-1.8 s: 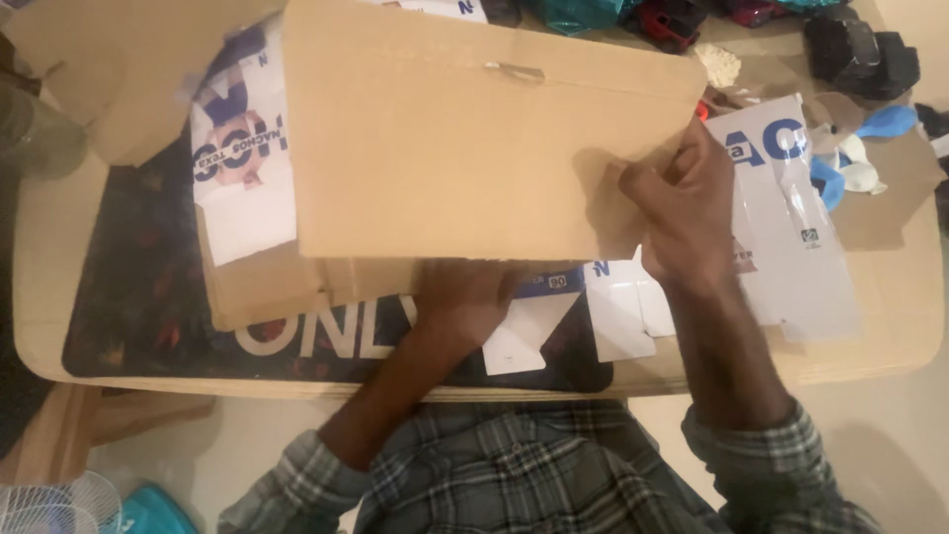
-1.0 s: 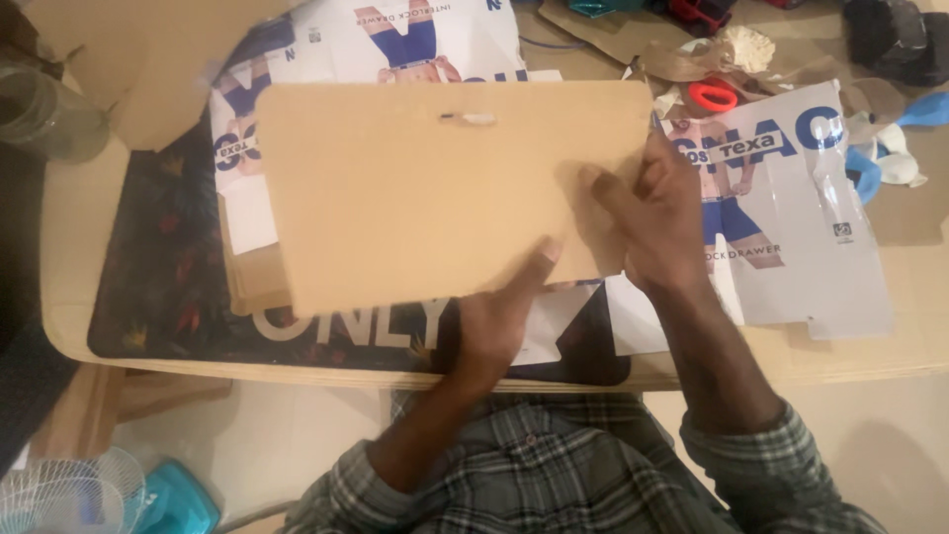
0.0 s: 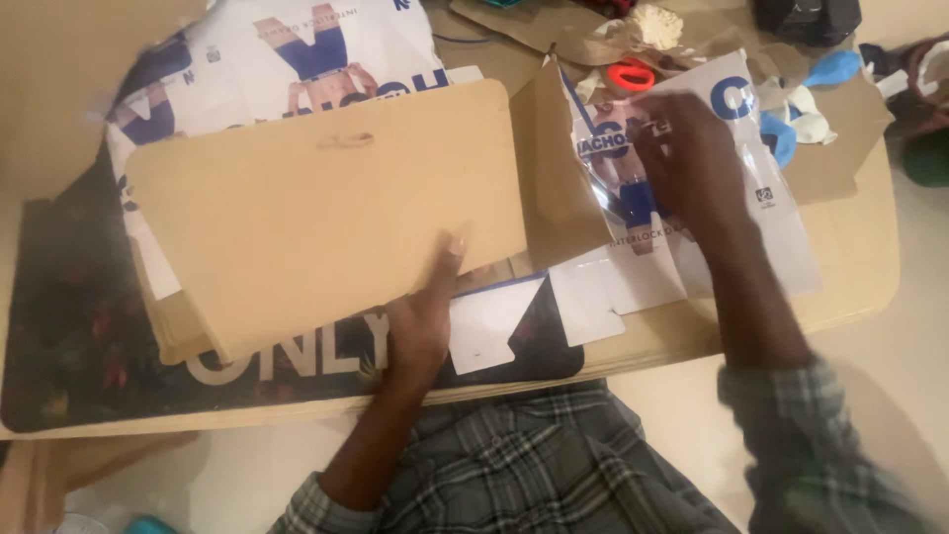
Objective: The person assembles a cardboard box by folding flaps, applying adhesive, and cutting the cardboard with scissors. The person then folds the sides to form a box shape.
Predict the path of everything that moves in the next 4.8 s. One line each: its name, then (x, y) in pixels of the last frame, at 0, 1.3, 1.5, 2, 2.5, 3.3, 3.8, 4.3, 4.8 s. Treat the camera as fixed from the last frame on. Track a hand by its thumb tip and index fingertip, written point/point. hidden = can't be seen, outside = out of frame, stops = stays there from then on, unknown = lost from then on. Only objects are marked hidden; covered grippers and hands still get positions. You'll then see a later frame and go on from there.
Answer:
flat brown cardboard panel: (338, 211) (298, 205) (301, 208) (294, 206) (311, 187) (318, 189) (335, 203) stops
orange-handled scissors: (624, 89) (552, 153) (547, 166) (484, 237) (510, 237) (510, 324) (486, 293) stops
left hand: (457, 252)/(455, 234) (374, 233)/(380, 213) (348, 235)/(358, 209) (375, 228)/(371, 210) (376, 223)/(373, 205) (405, 226)/(400, 203) (423, 250)/(418, 235) stops
right hand: (638, 133)/(644, 109) (599, 152)/(581, 147) (586, 165)/(576, 159) (500, 249)/(492, 226) (527, 260)/(533, 242) (526, 374)/(491, 341) (479, 341)/(462, 314) (477, 342)/(458, 319) (473, 334)/(466, 327)

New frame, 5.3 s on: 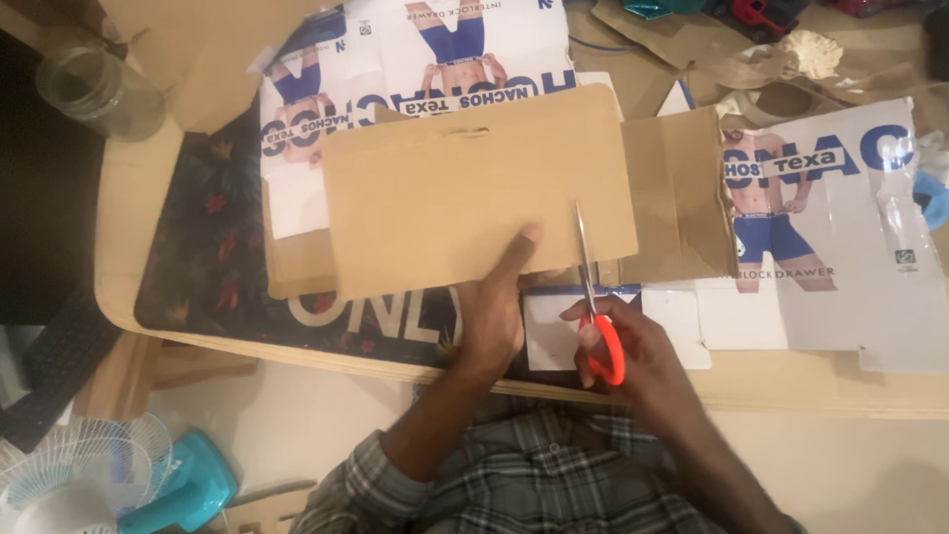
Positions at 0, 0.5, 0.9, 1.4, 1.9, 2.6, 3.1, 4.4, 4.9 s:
flat brown cardboard panel: (479, 190) (482, 197) (489, 207) (482, 218) (491, 226) (499, 246) (475, 202) (486, 184) (504, 172)
orange-handled scissors: (592, 301) (592, 291) (598, 279) (596, 279) (598, 283) (610, 285) (610, 315) (570, 301) (580, 300)
left hand: (526, 236)/(514, 217) (530, 242)/(518, 223) (537, 253)/(527, 233) (538, 266)/(534, 249) (543, 273)/(539, 257) (557, 302)/(558, 277) (520, 245)/(516, 227) (548, 241)/(543, 220) (570, 255)/(579, 243)
right hand: (581, 326)/(567, 323) (584, 317)/(569, 320) (597, 301)/(572, 307) (602, 299)/(580, 317) (599, 303)/(591, 328) (608, 301)/(604, 351) (598, 364)/(576, 332) (577, 345)/(580, 305) (578, 355)/(589, 299)

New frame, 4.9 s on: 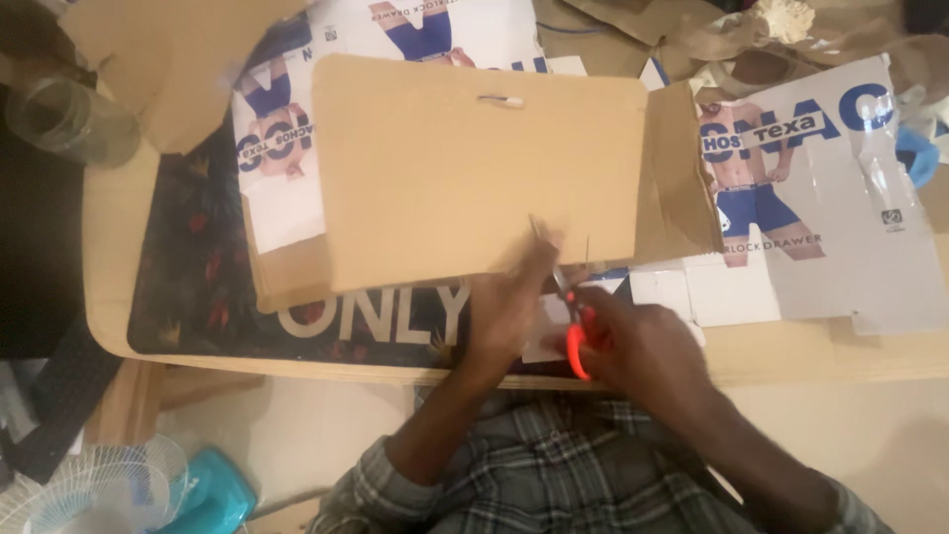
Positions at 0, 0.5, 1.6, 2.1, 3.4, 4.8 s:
flat brown cardboard panel: (477, 171) (488, 166) (486, 191) (458, 193) (480, 229) (471, 227)
orange-handled scissors: (565, 292) (605, 289) (675, 231) (632, 289) (602, 250) (649, 226)
left hand: (550, 249)/(560, 236) (520, 227)/(531, 217) (522, 251)/(519, 222) (521, 239)/(504, 215) (543, 287)/(545, 268) (541, 277)/(536, 258)
right hand: (567, 348)/(574, 290) (595, 348)/(588, 316) (638, 240)/(670, 217) (651, 318)/(602, 318) (592, 278)/(572, 279) (623, 255)/(623, 243)

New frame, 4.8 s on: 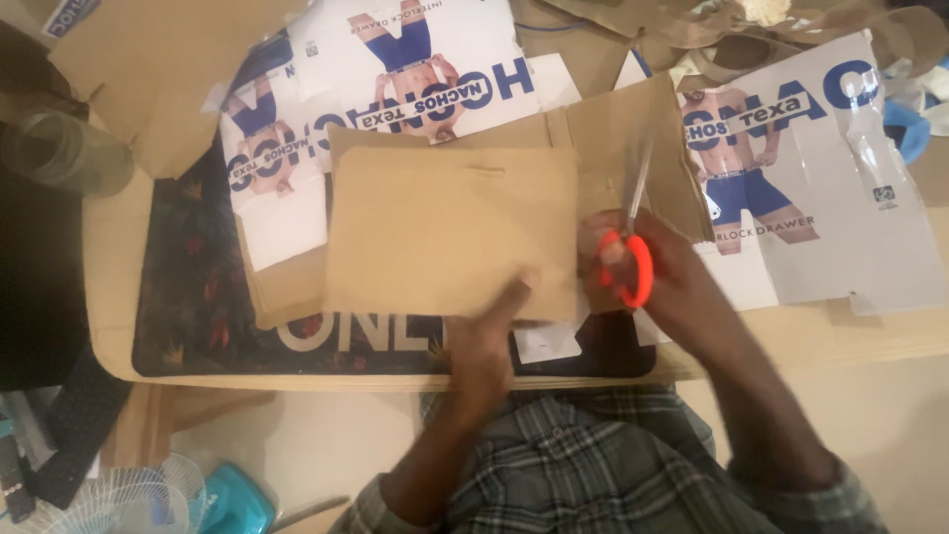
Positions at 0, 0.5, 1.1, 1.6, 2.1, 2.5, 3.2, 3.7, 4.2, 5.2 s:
flat brown cardboard panel: (452, 233) (414, 196) (441, 192) (444, 196) (436, 197) (457, 198) (470, 185) (446, 180) (456, 178) (469, 186)
orange-handled scissors: (630, 223) (722, 244) (668, 228) (674, 242) (619, 212) (639, 257) (639, 257) (634, 274) (651, 286) (585, 314)
wide cardboard offcut with rounded corner: (599, 245) (599, 245) (599, 245) (599, 245) (587, 239) (655, 118) hidden hidden hidden hidden
left hand: (525, 279)/(520, 260) (501, 271)/(508, 266) (494, 257)/(502, 249) (491, 257)/(506, 251) (481, 258)/(501, 253) (479, 270)/(489, 257) (452, 238)/(449, 214) (430, 225)/(426, 198) (442, 227)/(433, 200) (452, 232)/(443, 201)
right hand: (607, 253)/(607, 240) (696, 277)/(739, 232) (669, 258)/(688, 240) (686, 274)/(694, 250) (607, 279)/(621, 215) (647, 155)/(647, 110) (629, 235)/(635, 185) (658, 312)/(664, 253) (661, 344)/(638, 297) (592, 363)/(568, 333)

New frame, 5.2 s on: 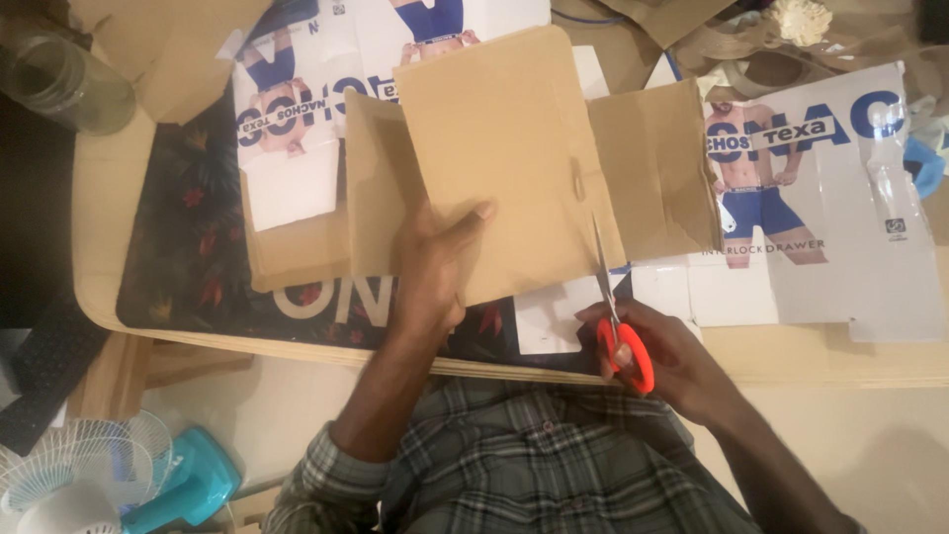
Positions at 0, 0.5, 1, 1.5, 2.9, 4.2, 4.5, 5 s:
flat brown cardboard panel: (507, 163) (506, 163) (507, 161) (508, 162) (521, 186) (543, 213) (553, 228) (551, 229)
orange-handled scissors: (611, 306) (607, 302) (607, 300) (610, 301) (632, 283) (632, 276) (645, 270) (636, 269)
left hand: (486, 209)/(477, 176) (485, 208)/(474, 176) (484, 207)/(473, 176) (484, 208)/(472, 177) (505, 239)/(506, 217) (522, 259)/(514, 229) (535, 272)/(514, 238) (534, 279)/(504, 248)
right hand: (613, 355)/(586, 324) (605, 356)/(580, 321) (605, 352)/(582, 318) (610, 350)/(584, 318) (628, 314)/(620, 242) (623, 318)/(633, 242) (653, 303)/(642, 241) (624, 308)/(639, 229)

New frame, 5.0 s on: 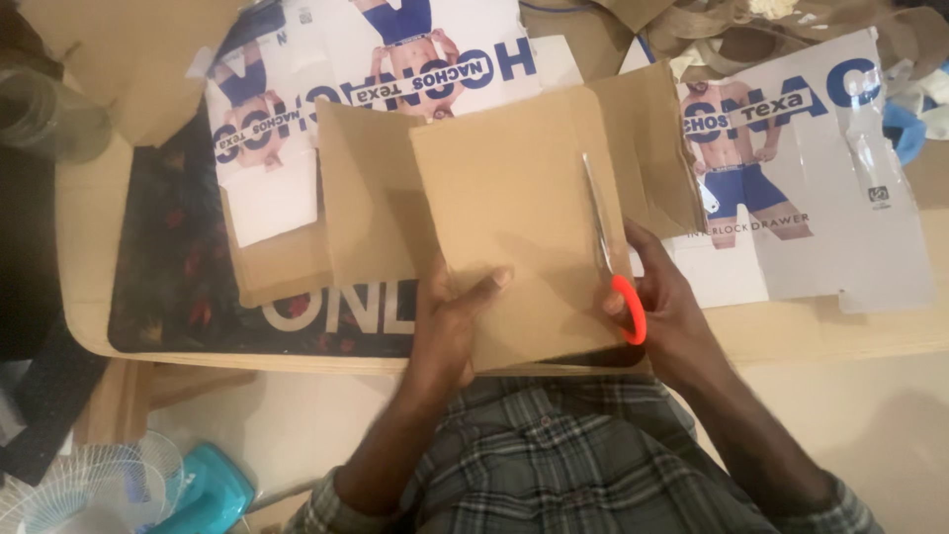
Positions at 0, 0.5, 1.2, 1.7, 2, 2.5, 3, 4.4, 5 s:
flat brown cardboard panel: (523, 227) (549, 247) (543, 212) (543, 189) (507, 180) (478, 185) (479, 188) (559, 191) (683, 120)
orange-handled scissors: (608, 261) (633, 222) (627, 173) (635, 133) (734, 31) (825, 96) (735, 167) (707, 206) hidden
thin cardboard offcut strip: hidden hidden (647, 198) (654, 168) (728, 100) (796, 133) (752, 241) hidden hidden
left hand: (509, 278)/(480, 250) (529, 292)/(519, 244) (528, 256)/(515, 205) (529, 238)/(518, 192) (494, 222)/(478, 193) (461, 227)/(457, 201) (458, 225)/(456, 206) (485, 236)/(479, 199) (380, 234)/(339, 149)
right hand: (599, 301)/(611, 220) (623, 254)/(625, 198) (612, 204)/(613, 166) (623, 148)/(627, 122) (709, 42)/(736, 9) (779, 132)/(837, 54) (738, 196)/(754, 156) (622, 220)/(618, 199) (733, 140)/(706, 114)

